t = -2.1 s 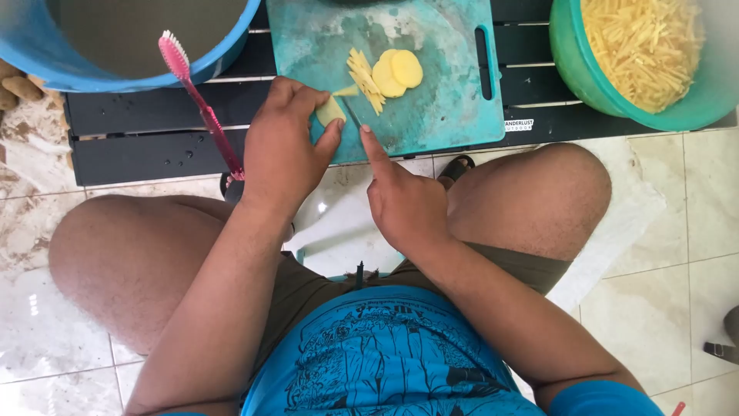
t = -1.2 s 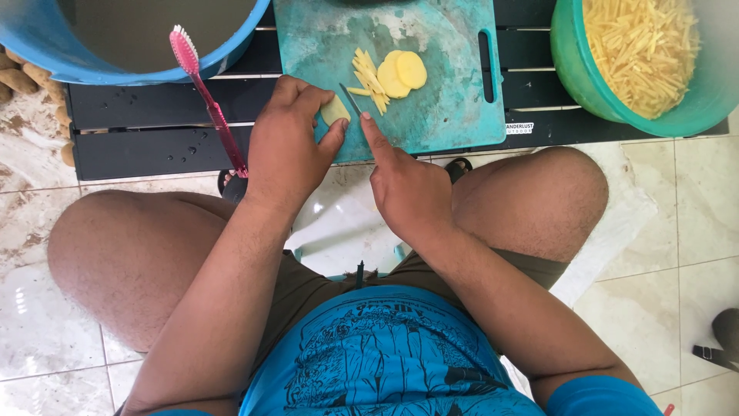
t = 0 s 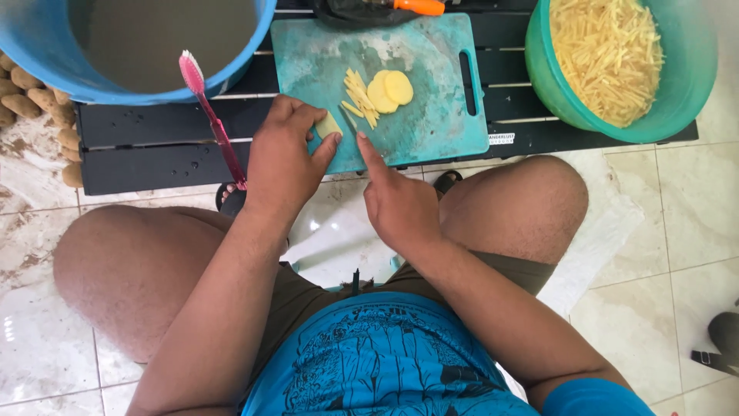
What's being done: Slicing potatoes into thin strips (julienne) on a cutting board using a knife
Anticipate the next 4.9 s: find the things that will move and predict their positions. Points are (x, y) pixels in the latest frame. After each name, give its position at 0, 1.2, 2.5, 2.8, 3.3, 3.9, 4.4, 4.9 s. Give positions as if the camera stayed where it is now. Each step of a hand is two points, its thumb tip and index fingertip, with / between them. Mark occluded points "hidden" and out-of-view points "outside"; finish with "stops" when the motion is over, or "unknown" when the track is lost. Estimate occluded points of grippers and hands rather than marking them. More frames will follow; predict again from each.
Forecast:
small kitchen knife: (352, 125) (336, 125) (340, 134) (333, 128) (346, 129) (333, 128) (341, 133) (336, 134)
right hand: (375, 182)/(361, 134) (358, 183)/(343, 135) (366, 194)/(350, 142) (358, 185)/(343, 136) (368, 190)/(355, 138) (357, 188)/(341, 140) (368, 194)/(351, 144) (360, 195)/(345, 145)

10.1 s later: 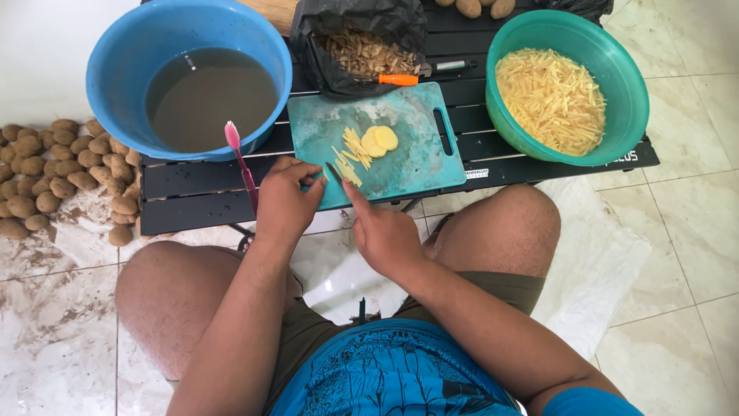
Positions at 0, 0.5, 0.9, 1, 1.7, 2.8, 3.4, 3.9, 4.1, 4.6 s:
small kitchen knife: (337, 177) (365, 180) (368, 178) (372, 181) (387, 190) (383, 181) (360, 180) (359, 178) (357, 177) (348, 176)
round potato slices: (372, 144) (372, 144) (372, 144) (372, 144) (370, 137) (329, 171) stops
left hand: (319, 181)/(319, 169) (338, 176)/(339, 170) (346, 184)/(354, 173) (344, 180)/(353, 167) (377, 148)/(374, 133) (335, 184)/(326, 154) (337, 185)/(334, 161) stops
right hand: (361, 220)/(346, 182) (374, 205)/(366, 173) (382, 199)/(372, 181) (387, 202)/(376, 183) (398, 199)/(385, 182) (400, 206)/(385, 178) (385, 223)/(369, 185) (380, 221)/(366, 182) (378, 222)/(364, 182) (371, 220)/(356, 182)

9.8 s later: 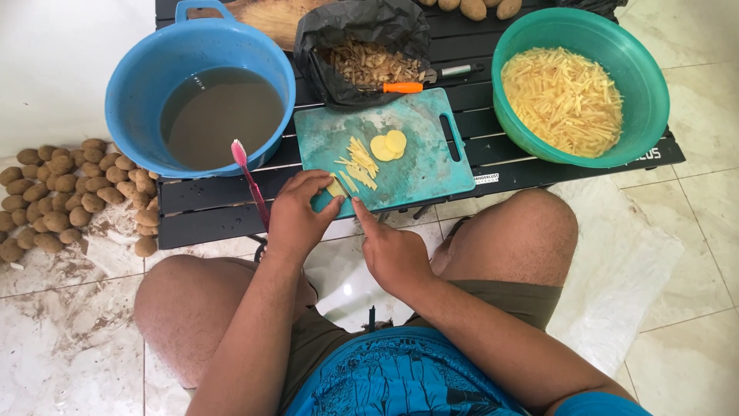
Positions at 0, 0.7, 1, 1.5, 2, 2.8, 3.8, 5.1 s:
right hand: (372, 238)/(356, 199) (357, 225)/(344, 189) (365, 236)/(350, 200) (377, 248)/(361, 209) (369, 233)/(353, 193) (366, 234)/(352, 194) (372, 227)/(358, 190) (364, 232)/(348, 196)

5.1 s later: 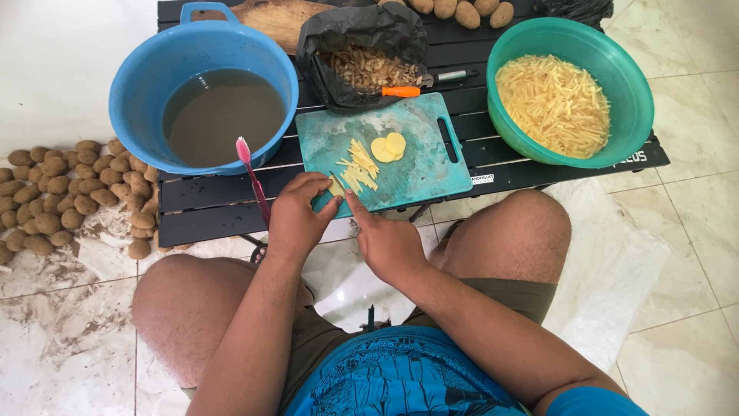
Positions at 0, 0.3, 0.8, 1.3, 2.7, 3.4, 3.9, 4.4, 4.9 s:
right hand: (364, 229)/(349, 194) (357, 220)/(343, 188) (377, 237)/(363, 199) (360, 232)/(348, 194) (355, 232)/(345, 196) (367, 241)/(356, 201) (355, 231)/(343, 195) (367, 243)/(356, 205) (360, 241)/(347, 203)

